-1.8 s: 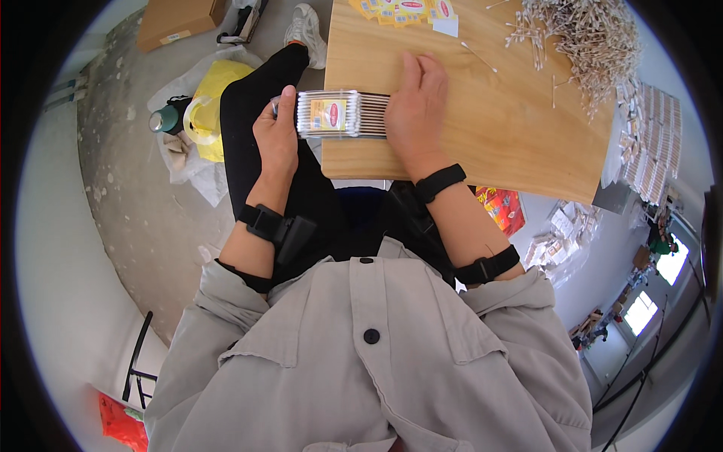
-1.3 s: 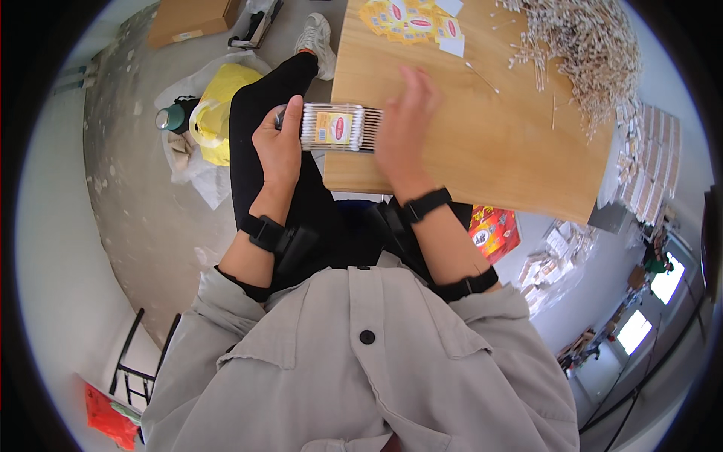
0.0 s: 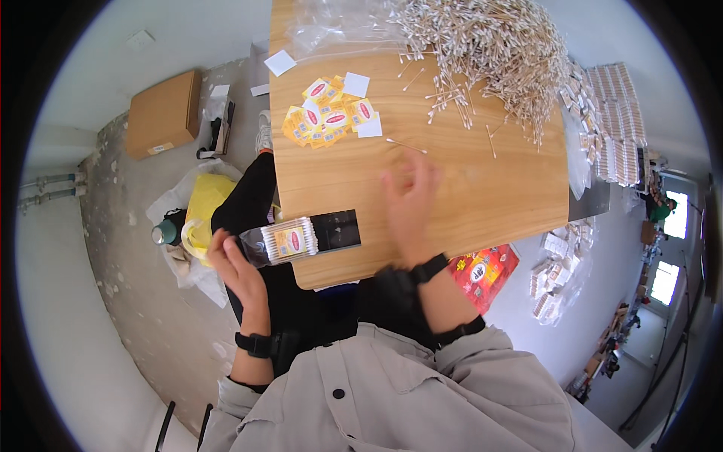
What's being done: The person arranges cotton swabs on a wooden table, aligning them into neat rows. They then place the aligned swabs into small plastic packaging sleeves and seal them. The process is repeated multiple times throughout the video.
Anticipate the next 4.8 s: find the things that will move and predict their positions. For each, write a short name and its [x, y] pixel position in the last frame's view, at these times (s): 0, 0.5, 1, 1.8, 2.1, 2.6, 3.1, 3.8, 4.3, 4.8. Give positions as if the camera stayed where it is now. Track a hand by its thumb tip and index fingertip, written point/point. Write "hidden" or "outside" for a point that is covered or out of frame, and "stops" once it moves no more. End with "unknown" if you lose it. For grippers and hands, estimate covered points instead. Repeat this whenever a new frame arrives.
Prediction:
row of cotton swabs: hidden hidden [443, 123] [413, 193] [396, 205] [406, 201] [402, 196] [402, 198] [399, 196] [420, 211]
left hand: [228, 241]/[222, 230] [397, 216]/[392, 172] [404, 216]/[396, 173] [404, 216]/[391, 173] [393, 243]/[380, 196] [410, 238]/[396, 176] [407, 236]/[400, 169] [396, 207]/[391, 164] [405, 235]/[388, 180] [422, 250]/[413, 192]
right hand: [385, 173]/[407, 151] [424, 125]/[441, 123] [443, 140]/[446, 132] [434, 210]/[439, 197] [431, 181]/[435, 176] [423, 227]/[427, 212] [416, 198]/[421, 189] [440, 191]/[441, 177] [438, 225]/[443, 220] [435, 150]/[442, 137]

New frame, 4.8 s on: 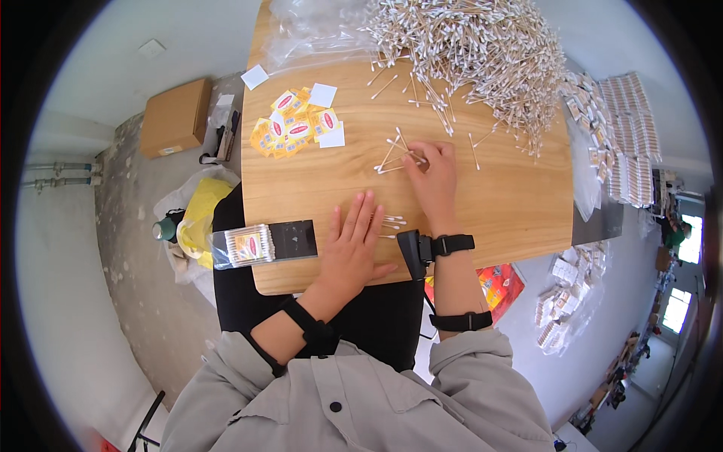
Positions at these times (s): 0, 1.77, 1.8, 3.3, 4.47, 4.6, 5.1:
row of cotton swabs: [389, 224] [385, 211] [385, 211] [373, 202] [364, 211] stops
single cotton swab: [473, 151] [473, 151] [473, 151] [473, 151] [380, 185] [369, 189] [372, 188]
single cotton swab: hidden [484, 138] [484, 138] [484, 138] [484, 138] [484, 138] [474, 160]
left hand: [391, 266]/[379, 203] [382, 257]/[381, 185] [383, 257]/[381, 185] [373, 221]/[354, 174] [372, 243]/[350, 191] stops
right hand: [407, 160]/[415, 146] [407, 195]/[417, 181] [409, 193]/[418, 180] [432, 198]/[418, 173] [413, 181]/[415, 176] [394, 172]/[394, 166] [473, 164]/[477, 161]

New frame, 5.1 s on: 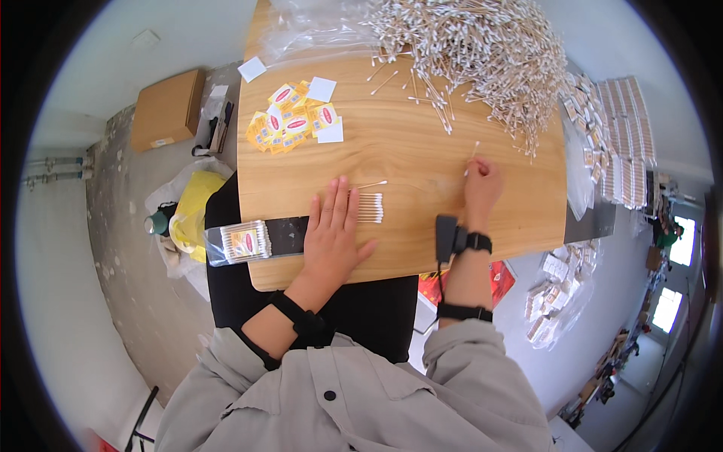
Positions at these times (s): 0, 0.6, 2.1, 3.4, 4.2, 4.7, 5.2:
row of cotton swabs: [365, 208] [369, 202] [313, 228] [305, 224] stops
left hand: [373, 242]/[353, 188] [377, 240]/[355, 186] [342, 269]/[306, 217] [332, 266]/[305, 214] unknown
right hand: [470, 161]/[474, 159] [401, 176]/[390, 162] [336, 199]/[339, 173] [335, 192]/[340, 167] [328, 194]/[335, 170] stops

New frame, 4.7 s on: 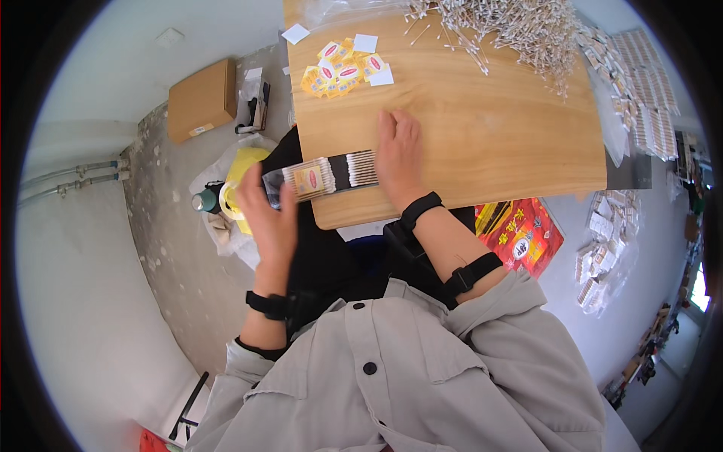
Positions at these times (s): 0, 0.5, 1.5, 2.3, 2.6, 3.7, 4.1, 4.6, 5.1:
clear plastic swab sleeve with yellow label: [308, 180] [312, 179] [312, 180] [321, 178] [329, 178] [324, 178] stops
row of cotton swabs: [363, 168] [365, 168] [344, 173] [348, 173] [336, 175] hidden hidden hidden hidden
left hand: [290, 184]/[260, 166] [281, 168]/[294, 173] [282, 169]/[294, 174] [284, 165]/[301, 174] [294, 166]/[307, 174] [293, 164]/[304, 174] [288, 163]/[299, 176] [269, 184]/[276, 189] [300, 177]/[301, 176]
right hand: [383, 133]/[385, 113] [387, 134]/[386, 114] [356, 139]/[355, 116] [372, 141]/[368, 124] [345, 152]/[345, 131] [338, 137]/[333, 119] [334, 142]/[330, 126] [337, 140]/[337, 121] [339, 144]/[325, 132]

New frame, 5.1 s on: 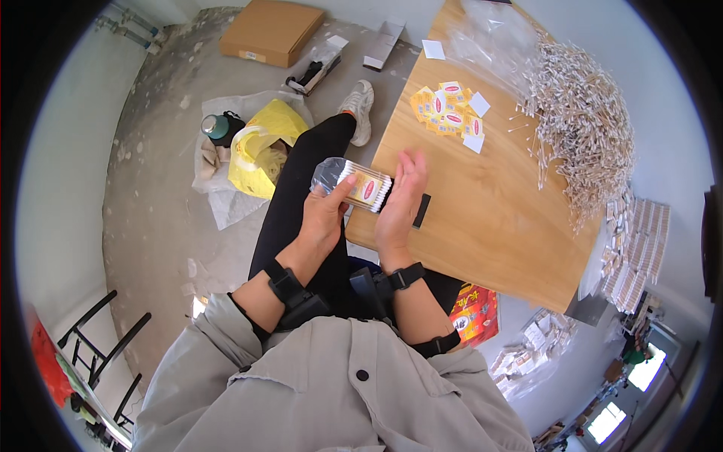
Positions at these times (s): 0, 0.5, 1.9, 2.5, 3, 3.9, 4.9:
clear plastic swab sleeve with yellow label: [365, 186] [350, 182] [360, 217] [379, 225] [380, 213] [432, 214] [421, 218]
left hand: [351, 175]/[348, 172] [370, 188]/[367, 180] [373, 223]/[379, 208] [398, 230]/[404, 216] [387, 205]/[400, 197] [413, 223]/[415, 180] [404, 216]/[408, 207]
right hand: [413, 174]/[402, 152] [394, 168]/[387, 144] [393, 247]/[394, 224] [415, 249]/[427, 247] [415, 237]/[425, 209] [460, 229]/[464, 224] [437, 226]/[442, 221]

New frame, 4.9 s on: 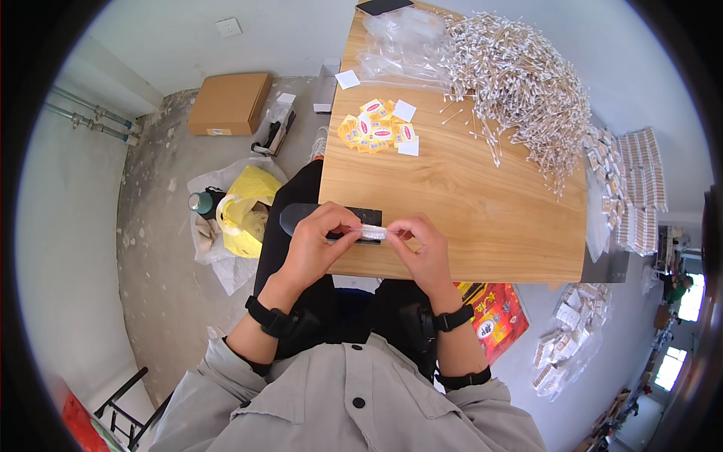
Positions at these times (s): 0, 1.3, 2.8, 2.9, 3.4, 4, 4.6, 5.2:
left hand: [355, 236]/[356, 227] [362, 233]/[359, 236] [358, 232]/[359, 233] [364, 238]/[364, 238] [356, 233]/[358, 236] [362, 253]/[364, 238] [363, 240]/[361, 229] [357, 234]/[353, 222]
right hand: [391, 235]/[393, 229] [376, 231]/[368, 234] [373, 250]/[375, 232] [371, 253]/[375, 236] [378, 232]/[367, 234] [384, 244]/[387, 230] [376, 237]/[377, 236] [374, 231]/[377, 230]

